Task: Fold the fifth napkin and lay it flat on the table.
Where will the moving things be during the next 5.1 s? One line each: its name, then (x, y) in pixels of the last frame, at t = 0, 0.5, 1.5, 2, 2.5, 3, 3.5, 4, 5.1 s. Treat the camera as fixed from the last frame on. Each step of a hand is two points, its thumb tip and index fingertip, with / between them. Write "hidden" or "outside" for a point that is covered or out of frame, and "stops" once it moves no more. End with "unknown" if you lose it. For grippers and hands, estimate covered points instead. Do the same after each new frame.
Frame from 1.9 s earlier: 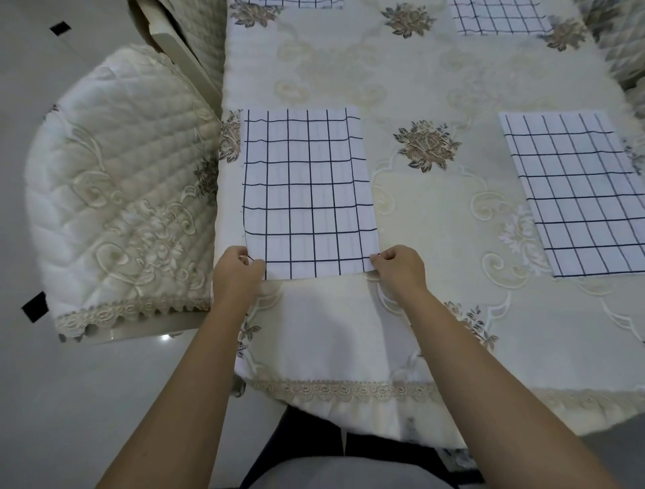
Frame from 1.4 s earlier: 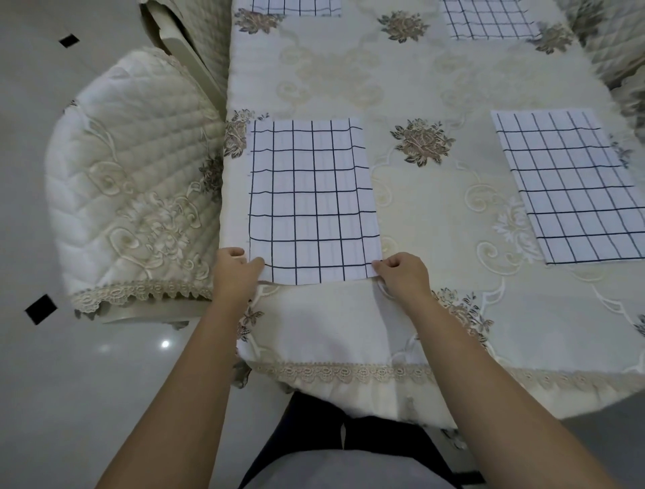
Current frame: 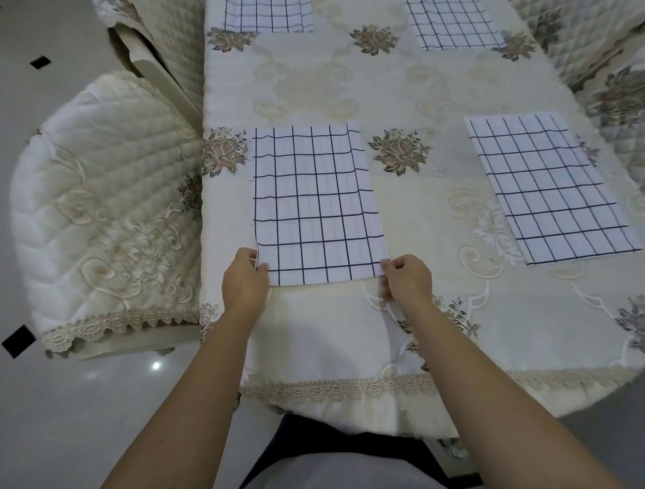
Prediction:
left hand: (261, 260)/(256, 253) (270, 258)/(263, 251) (265, 265)/(250, 254) (301, 246)/(297, 224) (339, 214)/(339, 191) (348, 205)/(344, 195) (348, 204)/(338, 189) (345, 204)/(338, 186) (361, 215)/(353, 193)
right hand: (386, 259)/(387, 273) (394, 258)/(395, 272) (387, 255)/(391, 271) (374, 249)/(378, 238) (355, 233)/(359, 211) (353, 220)/(355, 203) (350, 170)/(353, 153) (338, 144)/(343, 122) (365, 235)/(374, 206)

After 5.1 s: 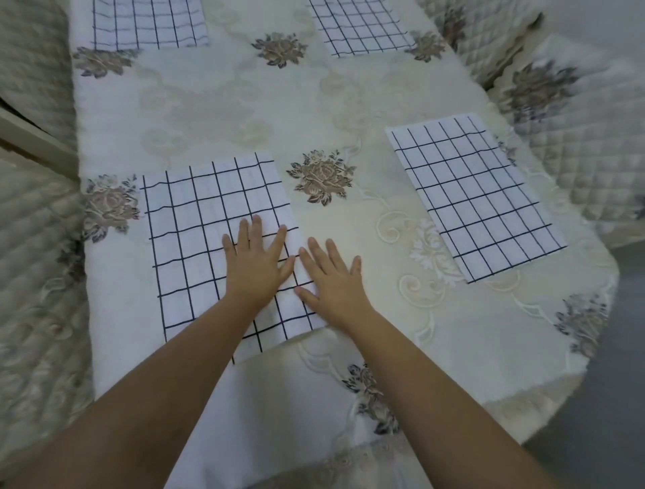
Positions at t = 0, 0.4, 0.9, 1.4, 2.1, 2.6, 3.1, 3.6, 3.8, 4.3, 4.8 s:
left hand: (289, 258)/(277, 232) (313, 283)/(303, 272) (349, 284)/(332, 273) (388, 268)/(375, 255) (430, 264)/(426, 243) (418, 259)/(411, 240) (470, 275)/(427, 234) (483, 273)/(437, 233) (473, 275)/(431, 237) (481, 287)/(433, 242) (472, 276)/(442, 233)
right hand: (294, 284)/(301, 246) (323, 276)/(314, 244) (387, 253)/(374, 240) (446, 234)/(445, 218) (432, 229)/(434, 220) (437, 230)/(433, 229) (432, 230)/(428, 223) (429, 227)/(428, 223) (428, 225)/(427, 222) (430, 216)/(429, 210) (419, 225)/(417, 198)

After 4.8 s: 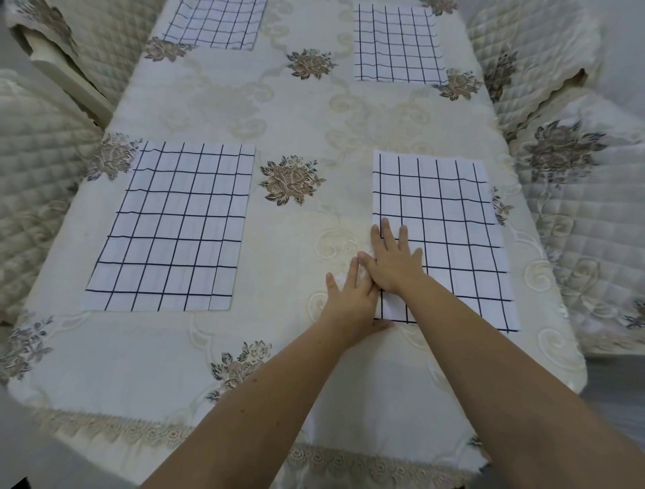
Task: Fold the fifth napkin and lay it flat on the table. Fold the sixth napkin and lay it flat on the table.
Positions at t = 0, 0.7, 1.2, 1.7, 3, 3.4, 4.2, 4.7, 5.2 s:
left hand: (394, 320)/(382, 266) (384, 314)/(379, 270) (388, 315)/(383, 268) (391, 320)/(386, 267) (242, 253)/(254, 242) (50, 315)/(63, 299) outside outside outside
right hand: (361, 251)/(375, 225) (372, 237)/(376, 222) (362, 245)/(367, 230) (363, 243)/(366, 229) (326, 238)/(315, 229) (124, 279)/(91, 283) outside outside outside

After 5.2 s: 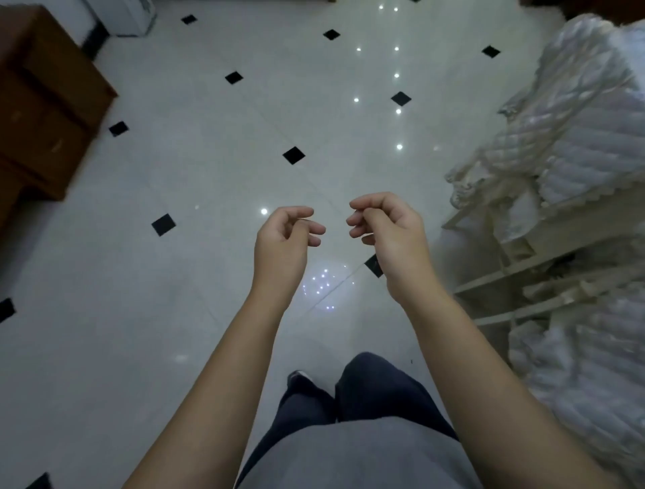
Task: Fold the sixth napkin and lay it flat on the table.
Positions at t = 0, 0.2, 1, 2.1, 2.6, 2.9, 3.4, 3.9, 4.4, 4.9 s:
left hand: (302, 220)/(316, 205) (353, 164)/(369, 152) outside outside outside outside outside outside outside outside
right hand: (367, 208)/(352, 201) (416, 158)/(406, 144) outside outside outside outside outside (640, 73)/(616, 86) (633, 83)/(643, 69) outside

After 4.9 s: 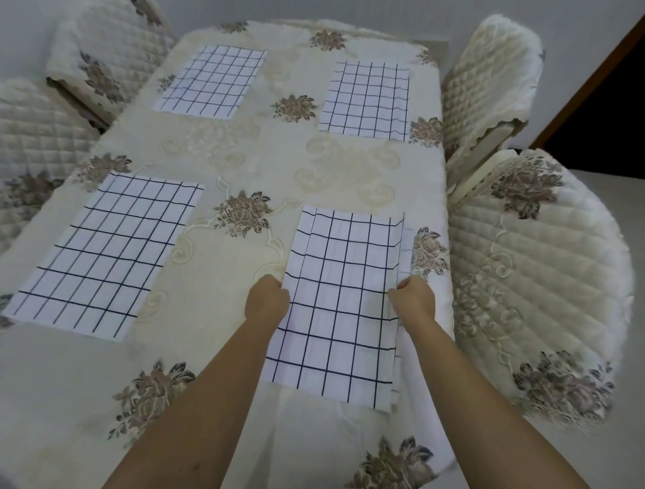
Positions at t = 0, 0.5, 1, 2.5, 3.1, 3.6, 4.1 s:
white napkin with black grid: (341, 299) (339, 286) stops
left hand: (280, 288)/(279, 290) (278, 275)/(275, 277) (277, 277)/(272, 271) (321, 310)/(306, 293) (306, 317)/(295, 316) (270, 316)/(276, 297) (157, 296)/(170, 278)
right hand: (394, 291)/(395, 290) (395, 274)/(404, 270) (397, 275)/(404, 270) (334, 309)/(343, 296) (330, 331)/(340, 302) (343, 316)/(348, 316) (220, 305)/(228, 292)

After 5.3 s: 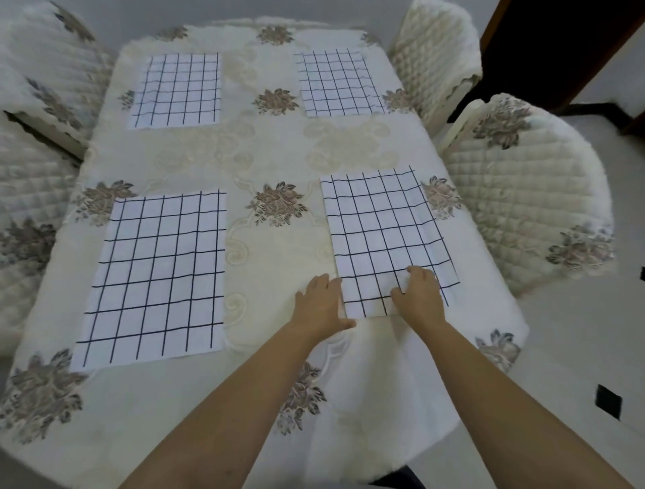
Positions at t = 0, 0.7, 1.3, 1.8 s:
left hand: (355, 319)/(337, 272) (372, 313)/(346, 269) (371, 306)/(350, 274) (367, 314)/(343, 284)
right hand: (397, 286)/(411, 267) (430, 279)/(440, 259) (427, 274)/(434, 256) (427, 274)/(432, 261)

